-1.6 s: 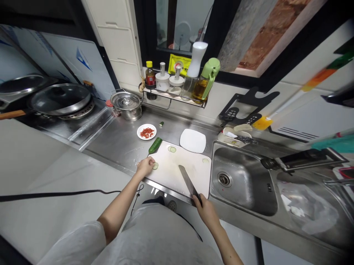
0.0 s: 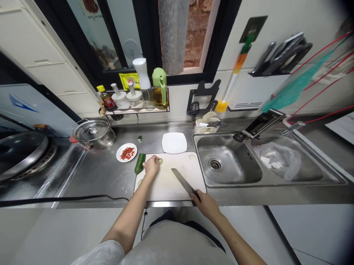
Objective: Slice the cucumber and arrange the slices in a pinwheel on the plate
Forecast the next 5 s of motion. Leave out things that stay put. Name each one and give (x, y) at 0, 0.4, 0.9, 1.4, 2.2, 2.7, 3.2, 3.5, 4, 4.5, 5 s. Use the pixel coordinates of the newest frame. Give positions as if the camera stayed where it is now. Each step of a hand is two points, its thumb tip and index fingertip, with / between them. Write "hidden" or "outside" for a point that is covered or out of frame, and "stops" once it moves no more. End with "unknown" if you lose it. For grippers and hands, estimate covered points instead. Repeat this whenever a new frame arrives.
black-handled kitchen knife: (186, 185) (186, 185) (185, 185) (179, 189) (177, 190) (178, 190) (178, 189) (182, 191) (185, 193) (186, 191) (185, 190)
thin cucumber slice: (160, 161) (161, 176) (163, 179) (163, 179) (163, 179) (163, 179) (163, 179) (163, 179) (165, 179) (149, 181) (141, 182)
left hand: (157, 161)/(159, 159) (160, 173)/(164, 171) (160, 168)/(164, 167) (162, 179)/(160, 177) (161, 179)/(160, 177) (161, 179)/(160, 177) (161, 179)/(161, 176) (162, 179)/(161, 176) (161, 179)/(163, 176) (146, 183)/(148, 179) (137, 184)/(139, 180)
right hand: (193, 193)/(196, 197) (192, 193)/(195, 197) (191, 194)/(195, 197) (186, 197)/(191, 199) (184, 197)/(189, 198) (185, 196)/(188, 197) (187, 195)/(189, 195) (193, 197)/(195, 197) (195, 202)/(199, 202) (195, 200)/(198, 202) (194, 198)/(197, 201)

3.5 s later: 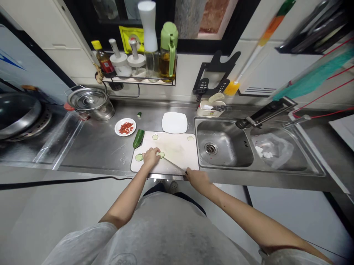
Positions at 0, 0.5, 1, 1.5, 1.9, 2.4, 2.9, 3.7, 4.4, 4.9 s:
black-handled kitchen knife: (178, 167) (180, 169) (181, 167) (180, 166) (181, 167) (186, 168) (183, 166) (174, 166) stops
thin cucumber slice: (161, 155) (163, 155) (148, 156) (140, 156) stops
thin cucumber slice: (155, 137) (155, 137) (155, 137) (155, 137) (155, 137) (156, 136) (163, 151) (163, 155) stops
left hand: (160, 155)/(159, 153) (159, 155)/(161, 153) (145, 157)/(146, 154) (136, 157)/(138, 154) (147, 147)/(147, 142) (154, 137)/(155, 136) (160, 153)/(160, 150) stops

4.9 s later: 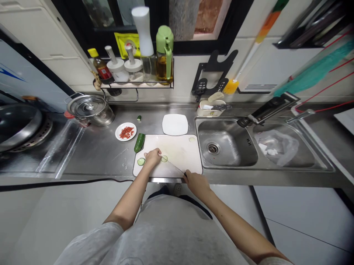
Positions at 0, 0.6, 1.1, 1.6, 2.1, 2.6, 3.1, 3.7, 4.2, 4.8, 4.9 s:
black-handled kitchen knife: (176, 168) (177, 167) (180, 170) (184, 172) (189, 176) (176, 172) (174, 171) (184, 164) (198, 159) stops
thin cucumber slice: (164, 158) (164, 158) (164, 158) (164, 158) (165, 158) (158, 159) (141, 160) stops
left hand: (160, 156)/(160, 154) (159, 156)/(163, 155) (160, 156)/(163, 156) (160, 156)/(164, 156) (163, 159)/(164, 157) (156, 159)/(157, 158) (139, 160)/(139, 159) (139, 159)/(139, 159) (145, 158)/(145, 158) (151, 158)/(150, 158) (152, 159)/(152, 159)
right hand: (185, 175)/(188, 176) (186, 174)/(189, 174) (190, 176)/(192, 176) (196, 180)/(198, 180) (201, 184)/(201, 184) (188, 178)/(189, 177) (186, 176)/(188, 176) (192, 169)/(194, 171) (199, 161)/(200, 165) (197, 161)/(202, 162) (199, 155)/(203, 154)

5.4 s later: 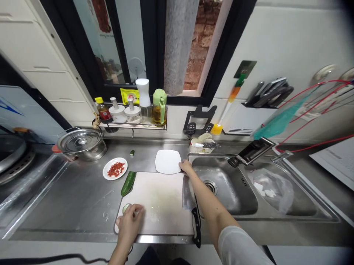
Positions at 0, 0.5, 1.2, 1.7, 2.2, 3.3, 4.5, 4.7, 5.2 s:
white square plate: (168, 162) (169, 161) (179, 176) (164, 203) (161, 202) stops
thin cucumber slice: (126, 208) (126, 208) (126, 208) (126, 208) (126, 208) (126, 208) (141, 212) (150, 216) (156, 215)
left hand: (141, 209)/(141, 209) (137, 209)/(138, 208) (143, 209)/(144, 209) (145, 211)/(145, 215) (142, 213)/(142, 215) (136, 213)/(136, 212) (139, 212)/(137, 212) (151, 217)/(150, 217) (158, 216)/(155, 216)
right hand: (180, 164)/(181, 163) (176, 161)/(178, 163) (190, 173)/(191, 177) (177, 201)/(177, 206) (172, 203)/(173, 207) (170, 205)/(178, 193) (163, 207)/(162, 202) (156, 214)/(152, 211) (158, 213)/(158, 217)

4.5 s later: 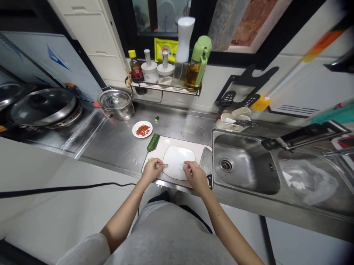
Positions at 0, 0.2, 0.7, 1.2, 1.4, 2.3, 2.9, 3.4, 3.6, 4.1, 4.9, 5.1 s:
thin cucumber slice: (165, 166) (173, 170) (178, 171) (179, 167) (180, 164) (179, 150) (180, 150) (180, 150) (180, 150) (181, 150) (181, 153) (181, 153)
left hand: (163, 165)/(162, 166) (173, 172)/(172, 171) (181, 172)/(177, 172) (179, 165)/(179, 164) (179, 162)/(179, 161) (177, 151)/(178, 146) (178, 151)/(179, 149) (178, 151)/(179, 149) (178, 151)/(179, 149) (174, 150)/(175, 148) (147, 161)/(147, 159) (150, 162)/(147, 160)
right hand: (185, 167)/(183, 163) (178, 170)/(175, 167) (180, 170)/(179, 173) (183, 166)/(181, 169) (183, 164)/(181, 167) (182, 152)/(181, 153) (182, 154)/(182, 155) (182, 157)/(180, 154) (182, 156)/(181, 155) (182, 158)/(180, 155) (193, 164)/(192, 161) (194, 168)/(192, 166)

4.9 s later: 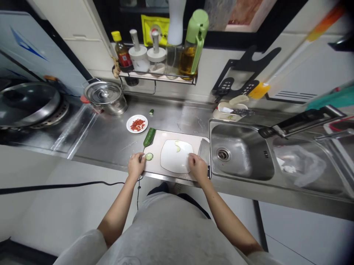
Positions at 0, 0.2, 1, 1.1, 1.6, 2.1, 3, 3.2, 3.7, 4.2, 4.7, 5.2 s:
thin cucumber slice: (149, 156) (149, 156) (149, 156) (152, 156) (166, 160) (174, 159) (177, 147) (177, 145) (177, 144) (177, 144) (177, 144) (179, 146)
left hand: (144, 157)/(143, 154) (147, 157)/(144, 155) (150, 154)/(148, 155) (152, 154)/(150, 154) (166, 158)/(163, 158) (171, 155)/(173, 156) (176, 150)/(176, 145) (176, 147)/(177, 144) (175, 146)/(177, 143) (174, 146)/(176, 142) (174, 145)/(175, 143) (177, 144)/(175, 144)
right hand: (191, 157)/(189, 154) (192, 160)/(190, 158) (185, 160)/(182, 159) (182, 158)/(180, 157) (170, 157)/(169, 157) (176, 156)/(175, 157) (181, 147)/(180, 148) (182, 144)/(180, 145) (181, 143)/(179, 145) (180, 143)/(179, 145) (181, 143)/(181, 143) (184, 146)/(186, 145)

